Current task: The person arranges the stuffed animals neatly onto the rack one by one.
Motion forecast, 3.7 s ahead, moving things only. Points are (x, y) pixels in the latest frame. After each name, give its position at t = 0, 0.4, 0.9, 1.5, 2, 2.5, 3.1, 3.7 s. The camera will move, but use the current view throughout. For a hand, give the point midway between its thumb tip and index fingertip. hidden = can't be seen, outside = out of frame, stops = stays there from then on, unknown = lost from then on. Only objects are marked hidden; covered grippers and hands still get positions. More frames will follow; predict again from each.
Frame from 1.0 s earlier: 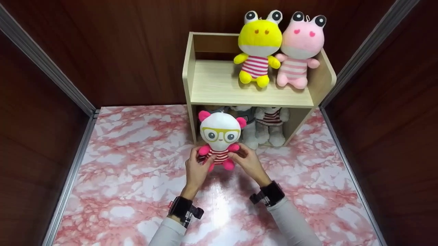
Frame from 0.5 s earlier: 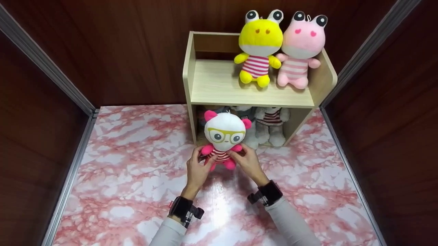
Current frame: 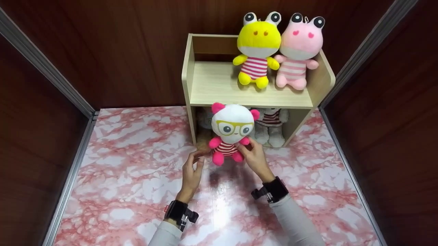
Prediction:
white and pink plush panda with yellow glasses: (231, 133) (234, 123) (234, 100) (227, 74) (218, 57) (218, 54) (213, 52) (214, 51)
left hand: (206, 153) (203, 156) (201, 158) (201, 162) stops
right hand: (239, 140) (242, 130) (242, 111) (237, 87) (229, 70) (229, 66) (227, 62) (233, 74)

